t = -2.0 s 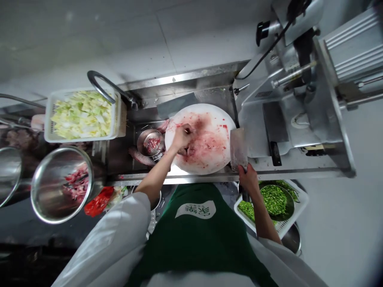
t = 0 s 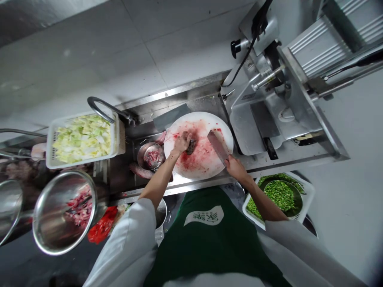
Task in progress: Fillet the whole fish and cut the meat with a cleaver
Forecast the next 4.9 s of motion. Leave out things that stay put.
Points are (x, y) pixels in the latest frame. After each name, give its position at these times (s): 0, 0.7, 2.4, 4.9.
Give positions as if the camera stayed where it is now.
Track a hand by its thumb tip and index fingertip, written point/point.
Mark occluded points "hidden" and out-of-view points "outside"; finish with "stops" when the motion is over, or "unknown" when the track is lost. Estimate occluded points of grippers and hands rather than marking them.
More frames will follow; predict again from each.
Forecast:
steel cleaver: (219, 147) (188, 135) (202, 143) (204, 141)
fish head: (190, 145) (194, 151) (200, 145) (200, 145)
left hand: (191, 135)/(190, 133) (190, 148)/(189, 147) (207, 123)/(209, 111) unknown
right hand: (226, 162)/(226, 161) (200, 151)/(202, 149) (209, 155)/(207, 144) (208, 148)/(205, 144)

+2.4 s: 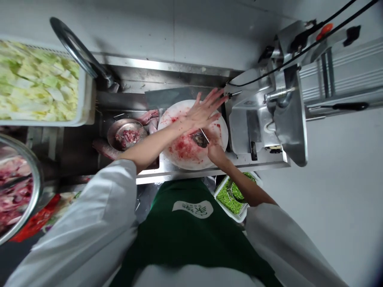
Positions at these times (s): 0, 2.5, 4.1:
steel cleaver: (203, 134) (204, 132) (204, 125)
right hand: (209, 147)/(208, 136) (209, 140)/(204, 136) (212, 136)/(207, 128)

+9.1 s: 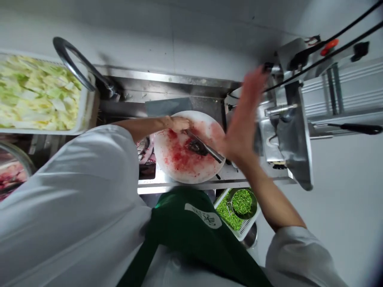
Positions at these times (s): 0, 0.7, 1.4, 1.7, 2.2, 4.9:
steel cleaver: hidden (195, 137) (191, 131) (191, 136) (188, 137) (204, 154)
fish head: (197, 147) (197, 147) (202, 151) (204, 154) (203, 154) (199, 156)
right hand: (202, 134)/(211, 115) (201, 148)/(202, 146) (204, 145)/(204, 146) (206, 152)/(205, 151) (204, 151)/(203, 151) (210, 163)/(206, 156)

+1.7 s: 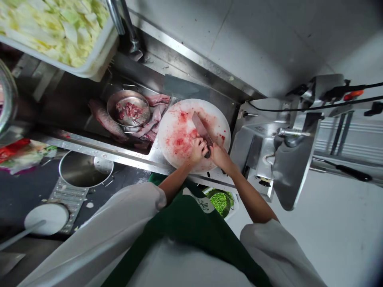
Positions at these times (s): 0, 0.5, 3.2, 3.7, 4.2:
steel cleaver: (200, 127) (197, 126) (205, 148) (202, 139) (205, 141)
fish head: (205, 148) (204, 149) (200, 149) (200, 150) (195, 149)
left hand: (205, 147)/(206, 146) (206, 147)/(208, 146) (203, 144)/(202, 141) (198, 148)/(197, 144) (195, 151)/(195, 148)
right hand: (210, 147)/(208, 146) (208, 146)/(206, 146) (208, 159)/(206, 152) (206, 157)/(205, 153) (209, 156)/(208, 155)

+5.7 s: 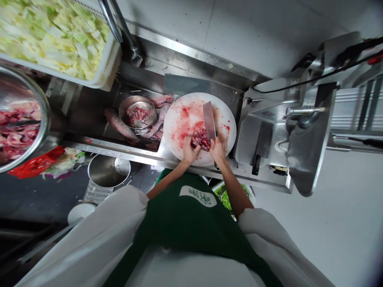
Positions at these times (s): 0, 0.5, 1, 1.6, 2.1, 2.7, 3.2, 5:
steel cleaver: (209, 122) (216, 125) (225, 121) (208, 131) (211, 136) (215, 142) (211, 134) (200, 126)
fish head: (200, 140) (202, 141) (204, 136) (203, 139) (201, 139) (202, 138) (194, 130) (197, 130)
left hand: (197, 144)/(195, 142) (197, 144)/(195, 143) (199, 139)/(196, 136) (201, 140)/(199, 137) (196, 143)/(194, 142) (199, 141)/(199, 134) (193, 132)/(192, 126) unknown
right hand: (212, 140)/(212, 139) (214, 134)/(216, 137) (221, 141)/(221, 140) (212, 147)/(212, 146) unknown

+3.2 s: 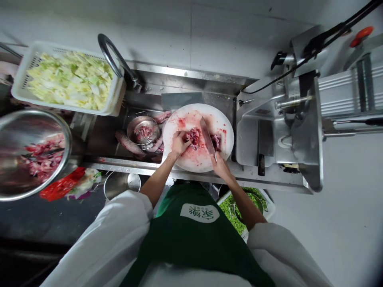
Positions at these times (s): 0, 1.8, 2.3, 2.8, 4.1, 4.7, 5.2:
steel cleaver: (208, 140) (195, 133) (216, 76) (197, 132) (194, 123) (195, 130) (186, 131)
fish head: (191, 138) (195, 138) (195, 138) (195, 138) (189, 143) (190, 146) (187, 144)
right hand: (211, 155)/(212, 152) (201, 146)/(203, 144) (207, 129)/(211, 125) (202, 146)/(203, 143) (200, 142)/(202, 142) (199, 141)/(198, 141) (190, 147)/(192, 144)

